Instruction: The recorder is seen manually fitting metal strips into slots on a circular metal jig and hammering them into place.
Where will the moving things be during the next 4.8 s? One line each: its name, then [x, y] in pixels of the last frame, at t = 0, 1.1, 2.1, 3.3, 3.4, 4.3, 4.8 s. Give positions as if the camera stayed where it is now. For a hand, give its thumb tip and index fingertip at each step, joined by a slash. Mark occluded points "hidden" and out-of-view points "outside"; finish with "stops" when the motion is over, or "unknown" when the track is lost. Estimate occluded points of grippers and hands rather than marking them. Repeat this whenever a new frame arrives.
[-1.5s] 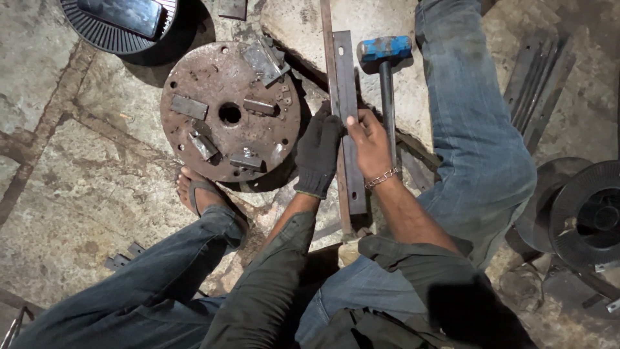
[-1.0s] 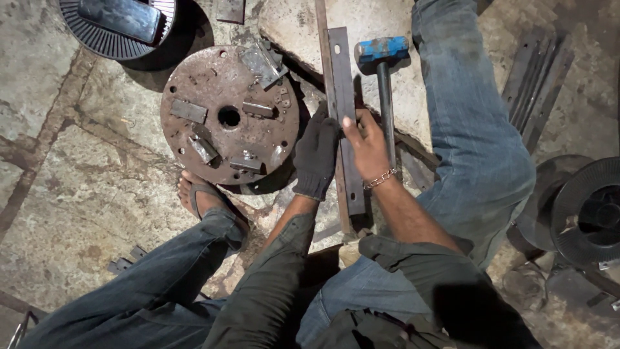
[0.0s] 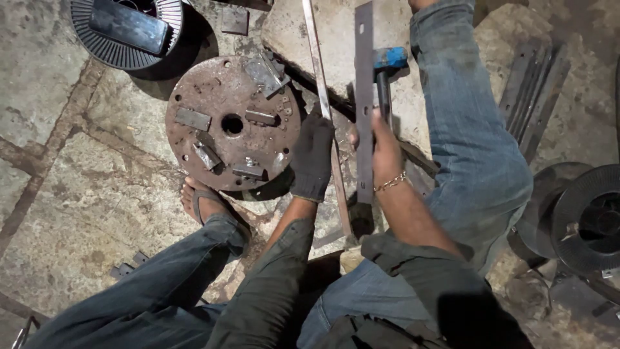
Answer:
slotted grey metal strip: [364, 109] [342, 117] [344, 115] [342, 117] [342, 116] [344, 116] [348, 111]
left hand: [323, 127]/[323, 115] [324, 125]/[321, 109] [326, 124]/[322, 107] [325, 126]/[318, 108] [324, 126]/[319, 107] [322, 126]/[318, 108] [328, 122]/[322, 101]
right hand: [378, 113]/[362, 120] [342, 131]/[346, 110] [344, 131]/[349, 109] [342, 130]/[348, 110] [341, 130]/[348, 110] [344, 125]/[348, 104] [348, 125]/[351, 103]

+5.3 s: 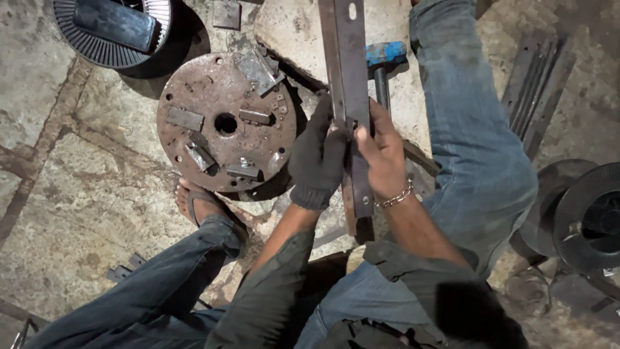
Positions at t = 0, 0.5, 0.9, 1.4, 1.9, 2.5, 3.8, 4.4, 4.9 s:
slotted grey metal strip: [357, 111] [365, 109] [365, 109] [364, 108] [361, 107] [361, 106] [363, 108] [365, 107] [377, 96]
left hand: [335, 129]/[325, 93] [339, 133]/[327, 99] [339, 130]/[328, 97] [338, 133]/[328, 96] [334, 128]/[327, 96] [332, 128]/[325, 97] [338, 130]/[332, 95] [357, 126]/[336, 92] [333, 125]/[319, 93]
right hand: [359, 132]/[361, 101] [367, 137]/[369, 105] [368, 133]/[372, 102] [364, 128]/[368, 99] [362, 126]/[362, 98] [362, 126]/[363, 96] [364, 127]/[366, 97] [365, 127]/[366, 97] [367, 119]/[391, 75]

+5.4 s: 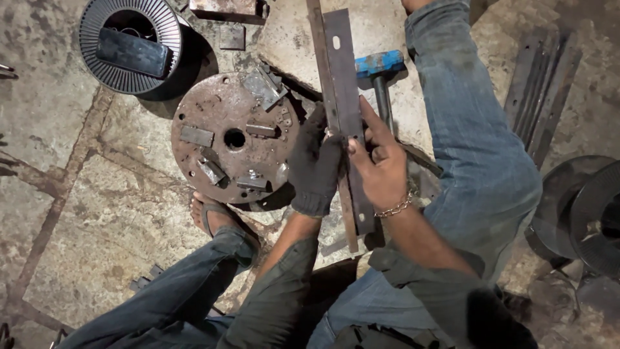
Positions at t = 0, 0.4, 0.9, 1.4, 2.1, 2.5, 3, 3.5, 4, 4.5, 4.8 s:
slotted grey metal strip: [350, 126] [351, 126] [351, 126] [351, 123] [349, 125] [347, 124] [347, 126] [343, 143] [325, 170] [319, 167] [286, 163]
long rusty metal bar: [331, 118] [334, 118] [334, 118] [333, 117] [331, 119] [329, 118] [330, 120] [325, 148] [321, 199] [299, 192] [278, 201]
left hand: [333, 136]/[322, 108] [336, 136]/[323, 109] [333, 135]/[323, 109] [325, 136]/[321, 105] [323, 135]/[319, 109] [323, 135]/[317, 110] [322, 138]/[317, 112] [331, 174]/[318, 161] [317, 207]/[314, 206] [287, 197]/[283, 189] [275, 195]/[268, 185]
right hand: [349, 143]/[366, 101] [350, 139]/[367, 101] [353, 138]/[368, 99] [354, 137]/[367, 99] [351, 138]/[365, 100] [349, 139]/[362, 101] [349, 141]/[363, 102] [340, 146]/[349, 121] [322, 169]/[332, 162] [316, 172]/[329, 164] [285, 165]/[296, 158]

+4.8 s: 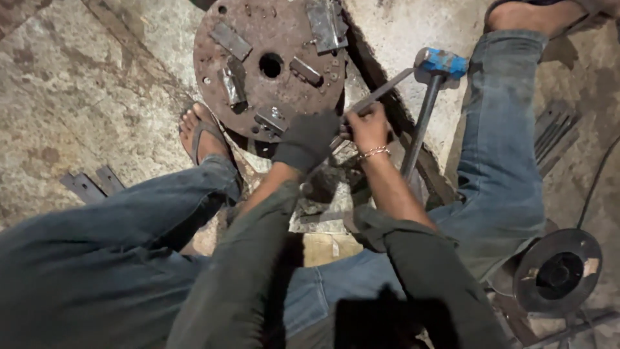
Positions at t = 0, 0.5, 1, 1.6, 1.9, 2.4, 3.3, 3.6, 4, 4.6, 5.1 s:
slotted grey metal strip: [356, 110] [287, 97] [294, 91] [295, 92] [293, 95] [296, 97] [303, 78] [305, 81] [300, 95] [298, 104] [300, 91]
blue-headed hammer: [432, 91] [431, 83] [416, 91] [351, 87] [330, 90] [346, 82] [352, 83] [342, 85] [339, 89] [343, 89] [346, 91]
left hand: [337, 137]/[331, 123] [265, 122]/[265, 118] [280, 105]/[279, 105] [286, 107]/[284, 106] [285, 116]/[277, 116] [279, 123]/[274, 124] [288, 98]/[289, 98] [295, 96]/[293, 97] [287, 113]/[286, 112] [279, 122]/[277, 122] [283, 114]/[281, 116]
right hand: [348, 111]/[359, 109] [406, 114]/[433, 108] [400, 115]/[408, 125] [344, 118]/[352, 120] [336, 119]/[348, 126] [349, 118]/[356, 126] [350, 120]/[353, 125] [341, 112]/[356, 116] [342, 120]/[352, 125] [349, 123]/[353, 146] [351, 124]/[355, 142]

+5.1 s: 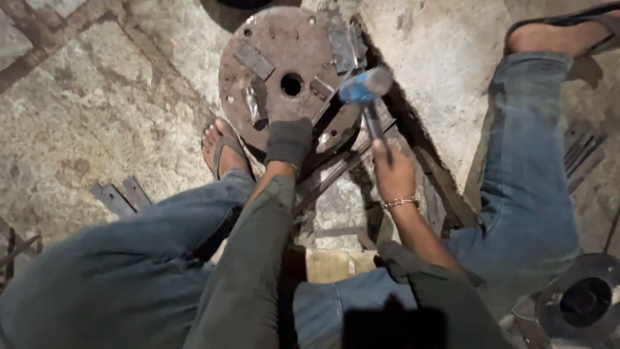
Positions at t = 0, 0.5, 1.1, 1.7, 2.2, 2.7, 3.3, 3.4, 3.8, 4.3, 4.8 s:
slotted grey metal strip: [323, 109] [317, 114] [324, 108] [327, 98] [321, 115] [330, 120] [353, 143] [364, 149] [417, 161] [446, 153] [454, 144]
blue-headed hammer: [370, 111] [378, 97] [382, 109] [375, 106] [365, 106] [373, 114] [475, 105] stops
left hand: [306, 130]/[303, 131] [297, 134]/[294, 135] [305, 128]/[303, 130] [313, 114]/[310, 117] [304, 135]/[301, 137] [303, 139]/[298, 137] [355, 159]/[339, 159] [373, 164]/[355, 167] [418, 175]/[415, 166] [401, 173]/[385, 164] [378, 183]/[366, 175]
right hand: [377, 143]/[377, 160] [385, 130]/[385, 144] [389, 144]/[386, 153] [379, 138]/[382, 145] [373, 137]/[379, 139] [382, 142]/[386, 149] [459, 135]/[473, 137] [463, 136]/[479, 135] [430, 131]/[414, 134] [455, 136]/[453, 134] [454, 154]/[469, 133]

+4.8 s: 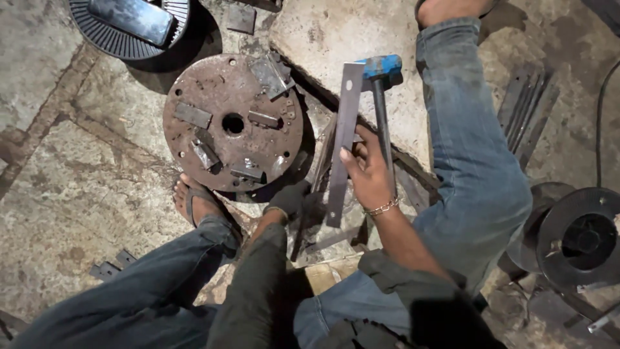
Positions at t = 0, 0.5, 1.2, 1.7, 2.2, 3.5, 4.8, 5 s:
slotted grey metal strip: [343, 143] [345, 154] [348, 147] [349, 141] [351, 135] [353, 133] [345, 132] [347, 131]
long rusty metal bar: [315, 186] [311, 151] [330, 135] [328, 131] [328, 127] [329, 126] [322, 121] [324, 122]
left hand: [319, 195]/[309, 190] [321, 159]/[320, 153] [334, 144]/[334, 135] [333, 141]/[331, 127] [334, 138]/[335, 121] [336, 136]/[334, 119] [324, 134]/[327, 127] [328, 134]/[328, 120]
right hand: [344, 154]/[355, 129] [346, 144]/[351, 127] [347, 137]/[351, 121] [349, 135]/[355, 117] [353, 133]/[359, 112] [352, 134]/[361, 111] [344, 142]/[349, 122] [347, 141]/[352, 121]

